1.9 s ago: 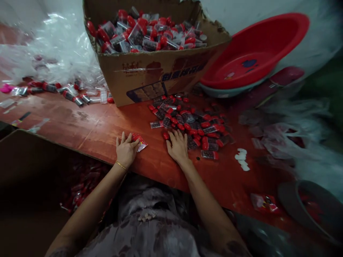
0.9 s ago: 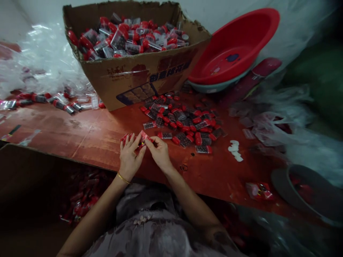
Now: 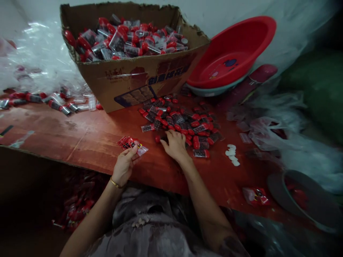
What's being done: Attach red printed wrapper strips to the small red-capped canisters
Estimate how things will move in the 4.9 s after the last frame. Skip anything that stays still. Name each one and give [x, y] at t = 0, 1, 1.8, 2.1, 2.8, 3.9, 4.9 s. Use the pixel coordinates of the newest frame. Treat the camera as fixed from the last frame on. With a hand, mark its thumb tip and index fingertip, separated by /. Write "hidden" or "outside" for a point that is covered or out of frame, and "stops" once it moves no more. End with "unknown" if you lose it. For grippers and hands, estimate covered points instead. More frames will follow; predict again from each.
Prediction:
small red-capped canister: [161, 138] [154, 163] [155, 162] [150, 159] [144, 160] hidden hidden
small red-capped canister: hidden hidden hidden hidden hidden [157, 145] [156, 138]
left hand: [138, 146]/[137, 148] [139, 149]/[141, 153] [147, 156]/[146, 154] [146, 154]/[148, 153] [143, 154]/[150, 155] [87, 177]/[84, 169] [136, 148]/[137, 146]
right hand: [160, 140]/[162, 135] [158, 165]/[158, 161] [155, 162]/[157, 159] [149, 162]/[151, 160] [143, 162]/[145, 159] [154, 148]/[156, 140] [139, 152]/[137, 147]

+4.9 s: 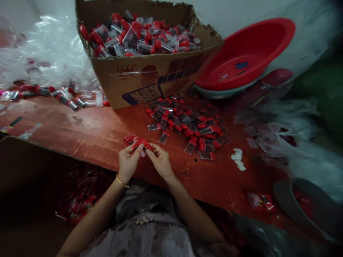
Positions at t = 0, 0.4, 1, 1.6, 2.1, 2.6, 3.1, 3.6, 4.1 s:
red printed wrapper: [141, 145] [145, 145] [144, 146] [146, 150] [145, 146] [146, 148] [146, 149] [146, 151] [151, 152]
small red-capped canister: [164, 137] [164, 137] [165, 142] [163, 161] [162, 157] [162, 158] [165, 152] [167, 152] [169, 166]
left hand: [144, 146]/[144, 143] [146, 147]/[147, 146] [142, 142]/[145, 145] [148, 150]/[148, 152] [153, 152]/[151, 149] [154, 151]/[152, 151] [156, 151]/[154, 151] [151, 148]/[149, 149] [154, 149]/[153, 150]
right hand: [146, 150]/[144, 145] [148, 150]/[145, 153] [164, 145]/[166, 143] [163, 160]/[162, 161] [160, 160]/[160, 158] [162, 157]/[160, 157] [165, 154]/[165, 152] [170, 150]/[168, 150] [166, 166]/[162, 162]

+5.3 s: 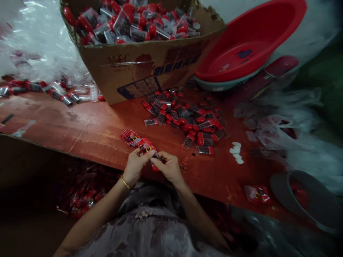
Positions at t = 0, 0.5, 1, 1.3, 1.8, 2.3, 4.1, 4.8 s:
red printed wrapper: [147, 147] [148, 149] [148, 151] [144, 153] [138, 150] [139, 151] hidden hidden
small red-capped canister: [189, 141] [189, 141] [189, 141] [189, 141] [189, 141] [189, 141] [174, 139] [171, 139]
left hand: [156, 151]/[150, 149] [157, 153]/[155, 153] [155, 157]/[156, 159] [142, 151]/[147, 162] [140, 155]/[143, 155] [141, 157]/[143, 157] [99, 164]/[100, 163] [132, 136]/[133, 132]
right hand: [151, 159]/[154, 163] [156, 158]/[159, 159] [151, 161]/[150, 156] [150, 160]/[147, 159] [148, 158]/[143, 156] [149, 159]/[142, 159] [164, 147]/[168, 139] [153, 149]/[152, 142]

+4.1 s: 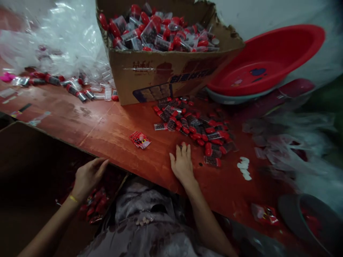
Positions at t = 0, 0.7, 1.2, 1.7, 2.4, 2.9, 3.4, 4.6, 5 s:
red printed wrapper: [141, 141] [141, 141] [151, 143] [157, 139] [153, 142] [153, 145] [149, 148] [156, 152] [155, 151]
small red-capped canister: [183, 146] [183, 146] [183, 146] [183, 146] [183, 146] [183, 146] [183, 146] [177, 169] [172, 164]
left hand: [108, 162]/[108, 160] [142, 138]/[143, 134] [156, 148]/[153, 147] [157, 140]/[154, 142] [165, 147]/[163, 146] [162, 143]/[157, 145] [157, 147]/[153, 149] [163, 151]/[160, 154] [166, 155]/[162, 154]
right hand: [172, 153]/[177, 146] [164, 153]/[162, 147] [163, 144]/[160, 155] [172, 140]/[165, 145] [167, 143]/[161, 148] [194, 142]/[187, 133] [192, 149]/[191, 148] [175, 168]/[173, 165] [173, 163]/[170, 162]

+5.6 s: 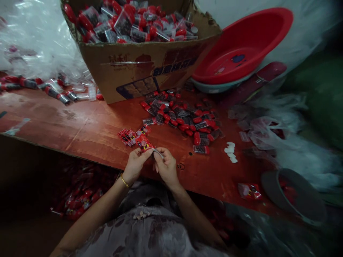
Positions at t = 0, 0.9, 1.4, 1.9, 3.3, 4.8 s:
red printed wrapper: [144, 144] [142, 147] [131, 151] hidden hidden hidden
red printed wrapper: [143, 132] [143, 132] [143, 132] [143, 132] [147, 145] [148, 147]
small red-capped canister: [200, 149] [200, 149] [200, 149] [184, 145] [173, 137] [163, 160]
left hand: [154, 151]/[152, 151] [154, 151]/[153, 150] [139, 154]/[145, 156] [74, 174]/[84, 166] [153, 145]/[150, 144] [154, 148]/[152, 147]
right hand: [154, 153]/[155, 154] [150, 155]/[150, 157] [135, 157]/[144, 159] [181, 145]/[190, 141] [155, 146]/[151, 148] [163, 163]/[162, 165]

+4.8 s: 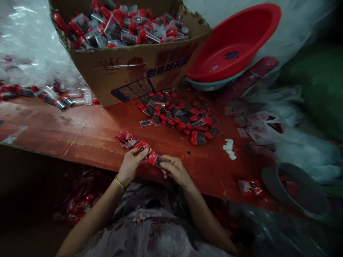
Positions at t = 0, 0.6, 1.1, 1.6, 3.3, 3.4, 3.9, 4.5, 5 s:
red printed wrapper: [145, 148] [141, 146] [141, 141] [140, 143] hidden hidden hidden hidden hidden
small red-capped canister: [159, 161] [154, 155] [150, 151] [148, 149] hidden hidden hidden hidden hidden
red printed wrapper: hidden hidden hidden hidden [128, 139] [128, 139] [128, 139] [139, 137] [138, 143]
small red-capped canister: hidden hidden hidden hidden [170, 141] [162, 140] [164, 141] [167, 143] [167, 143]
left hand: [150, 150]/[148, 148] [151, 150]/[151, 150] [146, 147]/[150, 149] [147, 145]/[149, 147] [98, 161]/[100, 155] [117, 152]/[117, 145] [130, 142]/[132, 139] [142, 143]/[141, 141] [141, 142]/[139, 144]
right hand: [160, 164]/[159, 166] [152, 158]/[153, 163] [148, 155]/[148, 159] [152, 154]/[151, 156] [166, 143]/[173, 134] [158, 144]/[164, 134] [153, 147]/[152, 141] [146, 140]/[146, 148] [171, 143]/[162, 135]

